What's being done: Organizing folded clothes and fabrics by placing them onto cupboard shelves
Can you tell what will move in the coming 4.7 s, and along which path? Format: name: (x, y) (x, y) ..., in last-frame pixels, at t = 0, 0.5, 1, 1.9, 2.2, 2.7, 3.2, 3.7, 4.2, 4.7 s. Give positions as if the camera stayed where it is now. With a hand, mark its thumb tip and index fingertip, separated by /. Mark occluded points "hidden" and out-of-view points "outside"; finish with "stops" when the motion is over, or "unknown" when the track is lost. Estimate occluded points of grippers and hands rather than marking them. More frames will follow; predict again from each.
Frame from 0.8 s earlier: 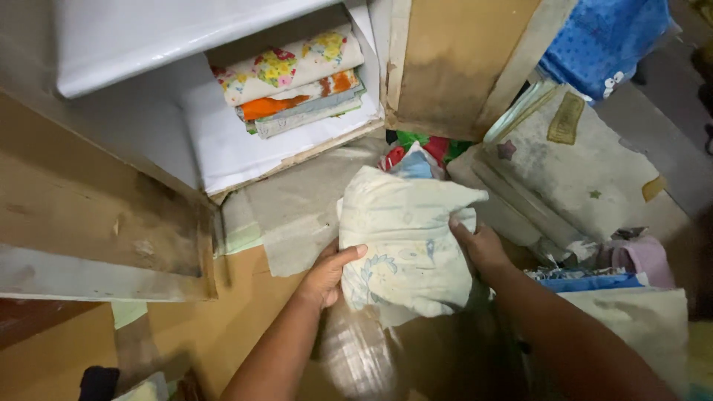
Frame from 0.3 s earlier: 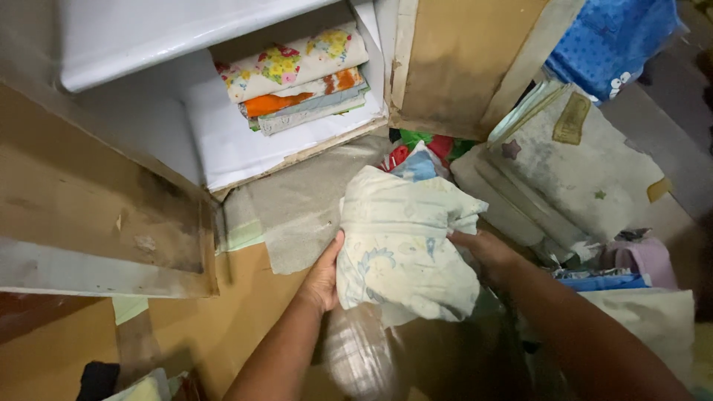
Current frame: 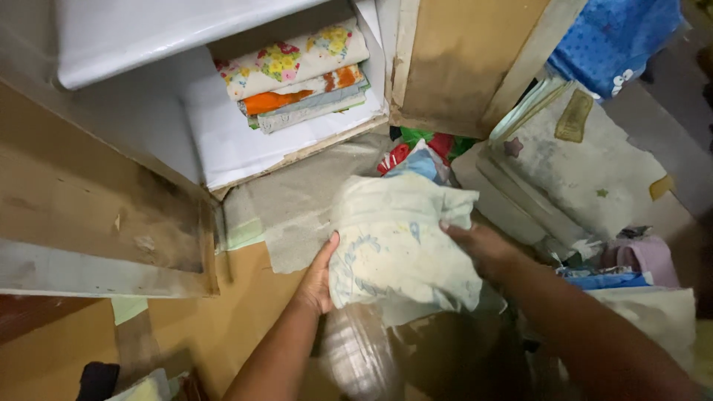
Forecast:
folded cream cloth with blue print: (403, 243) (393, 226) (388, 219) (319, 97) (297, 81) (290, 74) (289, 77) (283, 67) (290, 65) (290, 74)
left hand: (335, 234)/(372, 242) (353, 237)/(337, 231) (343, 239)/(332, 217) (276, 122)/(264, 107) (244, 86)/(233, 78) (235, 67)/(243, 70) (219, 78)/(211, 81) (260, 89)/(247, 46) (273, 84)/(259, 57) (281, 77)/(266, 60)
right hand: (441, 227)/(429, 227) (440, 205)/(441, 212) (432, 225)/(427, 211) (360, 96)/(368, 66) (326, 61)/(347, 28) (315, 50)/(324, 73) (326, 37)/(320, 49) (326, 62)/(299, 36) (302, 80)/(303, 32) (302, 77)/(311, 40)

